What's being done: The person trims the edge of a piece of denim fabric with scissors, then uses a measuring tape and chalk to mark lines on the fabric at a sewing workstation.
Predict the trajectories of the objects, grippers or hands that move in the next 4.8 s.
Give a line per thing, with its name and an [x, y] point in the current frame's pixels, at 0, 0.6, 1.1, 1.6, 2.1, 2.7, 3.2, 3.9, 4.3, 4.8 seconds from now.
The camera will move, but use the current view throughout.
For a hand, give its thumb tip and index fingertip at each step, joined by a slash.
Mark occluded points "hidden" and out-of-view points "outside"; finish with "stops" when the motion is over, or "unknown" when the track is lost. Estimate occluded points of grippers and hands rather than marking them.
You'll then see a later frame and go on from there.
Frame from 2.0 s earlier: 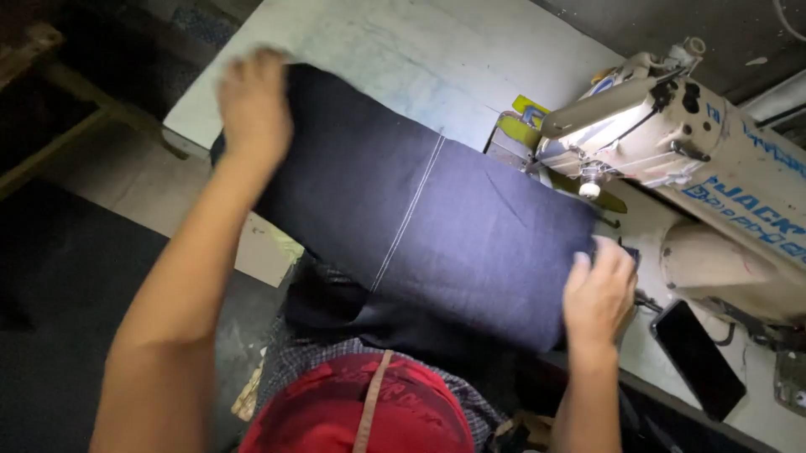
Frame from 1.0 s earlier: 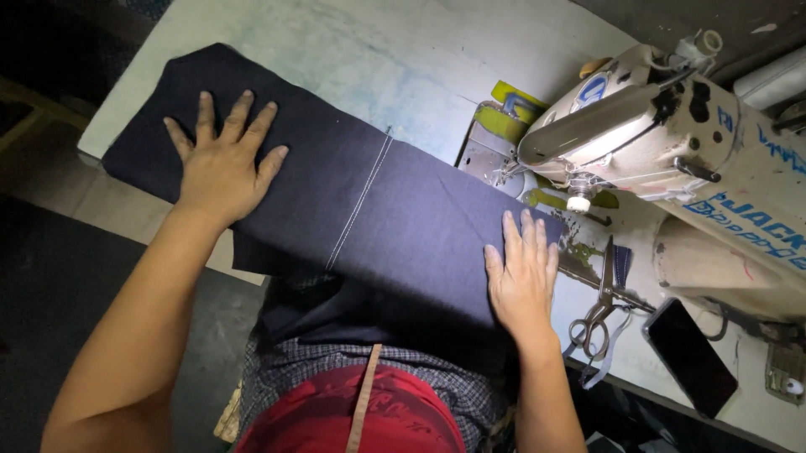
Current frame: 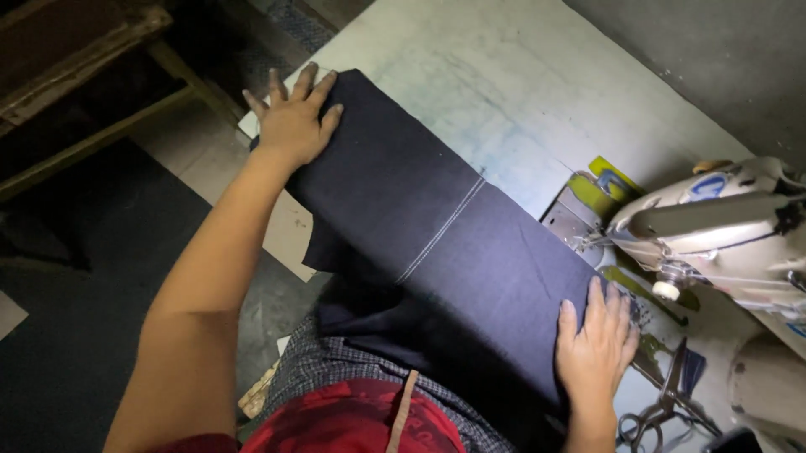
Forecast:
dark denim fabric piece: [435, 237] [435, 237] [436, 237] [418, 211] [418, 220] [344, 210] [361, 86] [420, 185] [412, 161] [419, 163]
left hand: [341, 105]/[333, 71] [334, 77]/[320, 52] [388, 145]/[408, 134] [455, 235]/[474, 204] [264, 135]/[235, 137] [185, 41]/[145, 58] [452, 53]/[388, 78] [477, 157]/[476, 157] [568, 157]/[587, 128] [589, 139]/[594, 111]
right hand: [568, 307]/[597, 280] [569, 305]/[598, 280] [569, 307]/[598, 282] [505, 327]/[522, 294] [506, 331]/[520, 295] [463, 312]/[478, 314] [490, 58]/[532, 18] [491, 303]/[504, 272] [395, 308]/[405, 266] [425, 386]/[428, 363]

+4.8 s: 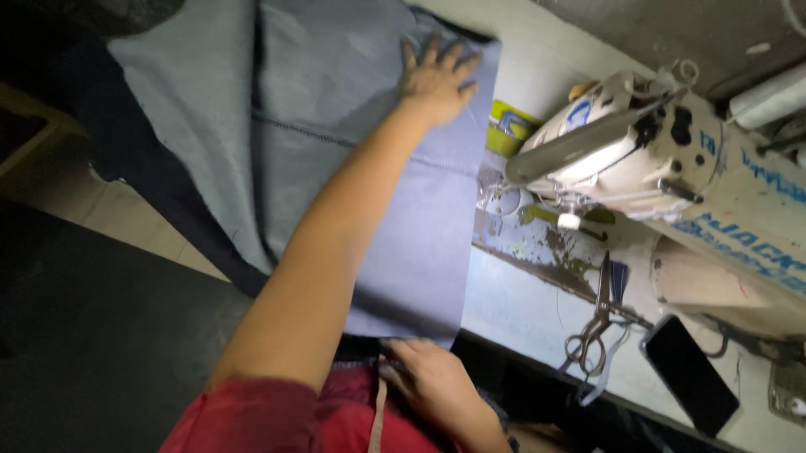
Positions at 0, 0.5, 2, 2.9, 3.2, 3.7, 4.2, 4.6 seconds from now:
dark denim fabric piece: [315, 151] [325, 164] [321, 206] [320, 206] [318, 205] [320, 208] stops
metal tailor scissors: [598, 321] [596, 326] [455, 379] [447, 386] [454, 394] [447, 375] [444, 368] [441, 360]
left hand: [480, 82]/[480, 50] [436, 169]/[443, 173] [416, 360]/[438, 366] [405, 380]/[425, 380] [401, 382]/[420, 386] [399, 396]/[420, 399] [395, 405]/[414, 408] [394, 413]/[406, 416]
right hand: [382, 372]/[382, 348] [569, 368]/[576, 356] [441, 412]/[442, 426] [438, 404]/[432, 411] [446, 408]/[442, 423] [434, 404]/[430, 408] [433, 394]/[428, 406] [438, 379]/[428, 401]

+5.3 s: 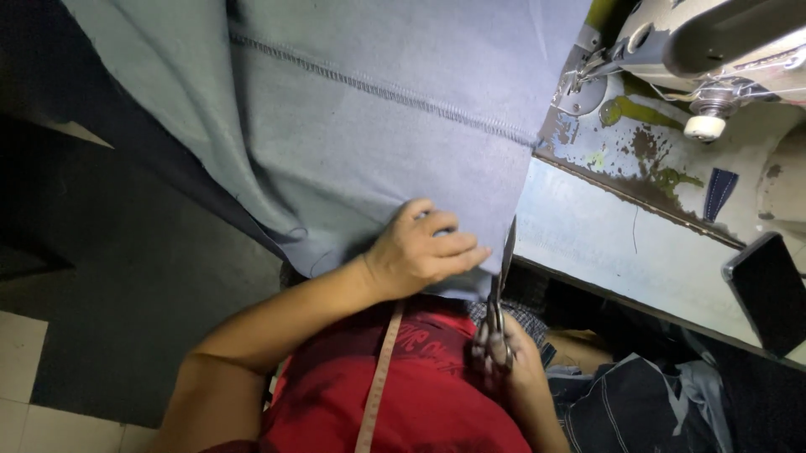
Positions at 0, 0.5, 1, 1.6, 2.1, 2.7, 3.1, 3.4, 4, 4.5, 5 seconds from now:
dark denim fabric piece: [340, 113] [343, 121] [347, 124] [354, 126] [354, 135] [357, 141] [358, 146] [339, 137] [331, 134] [325, 141] [322, 139]
metal tailor scissors: [496, 299] [492, 297] [504, 314] [505, 317] [509, 313] [503, 322] [501, 312] [506, 306] stops
left hand: [477, 252]/[487, 250] [462, 262]/[475, 271] [481, 270]/[495, 279] [476, 285]/[490, 293] [476, 300]/[492, 305] [476, 304]/[488, 309] [475, 328]/[480, 318] [463, 163]/[474, 115] [454, 189]/[461, 120] stops
right hand: [494, 330]/[483, 345] [488, 327]/[477, 344] [493, 347]/[484, 353] [500, 347]/[487, 353] [497, 343]/[488, 345] [485, 350]/[484, 359] [488, 339]/[479, 336] [497, 338]/[485, 354] [501, 334]/[485, 351] [487, 334]/[485, 351] [488, 330]/[482, 341]

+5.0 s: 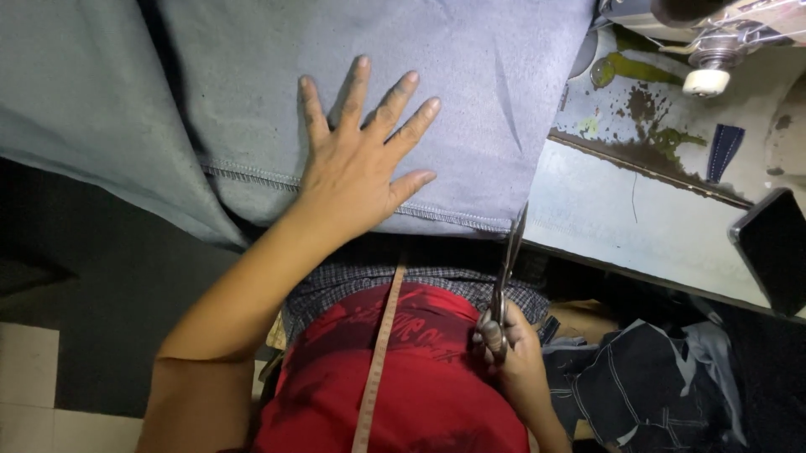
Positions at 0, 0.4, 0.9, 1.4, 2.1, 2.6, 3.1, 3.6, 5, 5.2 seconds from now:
dark denim fabric piece: [290, 132] [304, 135] [308, 139] [311, 142] [315, 138] [291, 138] [280, 140] [279, 121] [309, 118] [271, 107]
left hand: [435, 180]/[435, 102] [481, 229]/[491, 237] [494, 252]/[491, 258] [493, 252]/[494, 258] [457, 193]/[457, 216] [405, 154]/[396, 77] [395, 136]/[391, 80] [480, 66]/[535, 72] outside [460, 16]/outside
right hand: [486, 317]/[481, 327] [500, 320]/[490, 333] [493, 329]/[481, 337] [475, 334]/[477, 342] [482, 320]/[485, 333] [489, 314]/[483, 329] [492, 312]/[479, 323] [488, 321]/[478, 331] [503, 312]/[499, 331] [514, 317]/[495, 336]

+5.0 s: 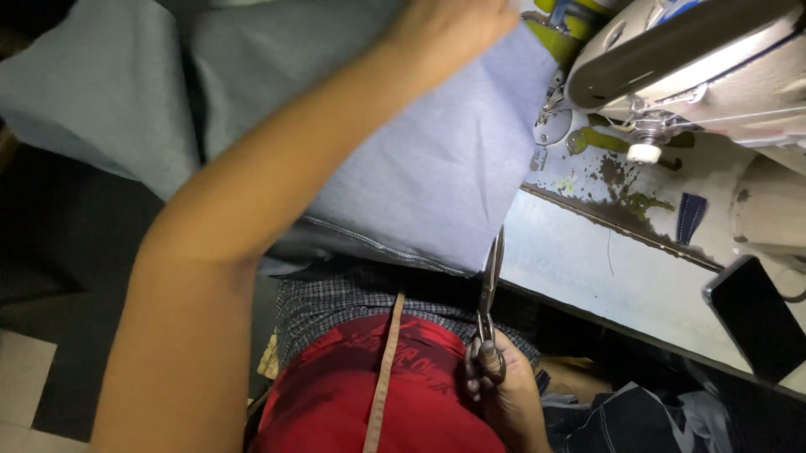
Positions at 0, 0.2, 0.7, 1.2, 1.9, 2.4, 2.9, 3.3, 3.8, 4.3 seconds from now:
dark denim fabric piece: [327, 151] [297, 139] [285, 144] [291, 145] [298, 151] [300, 159] [306, 170] [309, 165] [328, 135] [319, 117]
metal tailor scissors: [486, 308] [489, 312] [470, 292] [473, 282] [474, 284] [477, 280] [485, 273] [497, 268] [570, 267] [650, 244]
left hand: [468, 13]/[486, 22] [457, 82]/[470, 35] [441, 84]/[447, 36] [440, 98]/[449, 45] [437, 124]/[445, 71] [433, 145]/[444, 93] [431, 170]/[442, 117] [431, 157]/[440, 104] outside outside
right hand: [483, 336]/[480, 356] [493, 341]/[476, 361] [473, 317]/[457, 333] [478, 311]/[461, 331] [478, 313]/[464, 336] [482, 310]/[463, 330] [492, 303]/[465, 320] [499, 296]/[482, 313] [548, 294]/[561, 316] [616, 273]/[650, 292]

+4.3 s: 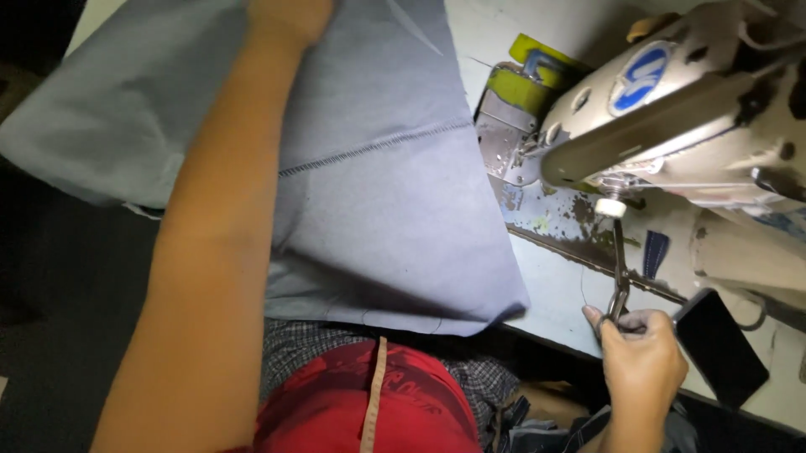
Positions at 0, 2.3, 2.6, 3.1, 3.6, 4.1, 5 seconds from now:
dark denim fabric piece: [302, 157] [322, 306] [352, 240] [335, 221] [308, 237] [306, 233] [347, 183]
metal tailor scissors: [620, 287] [631, 307] stops
left hand: [361, 19]/outside outside [84, 74]/[82, 17] [294, 159]/[280, 107] [331, 198]/[330, 181] [422, 240]/[438, 188] [462, 159]/[480, 109]
right hand: [590, 313]/[621, 332] outside [570, 248]/[580, 238] [572, 217]/[596, 212] [549, 223]/[572, 205] [548, 213]/[562, 212] [574, 150]/[565, 149]

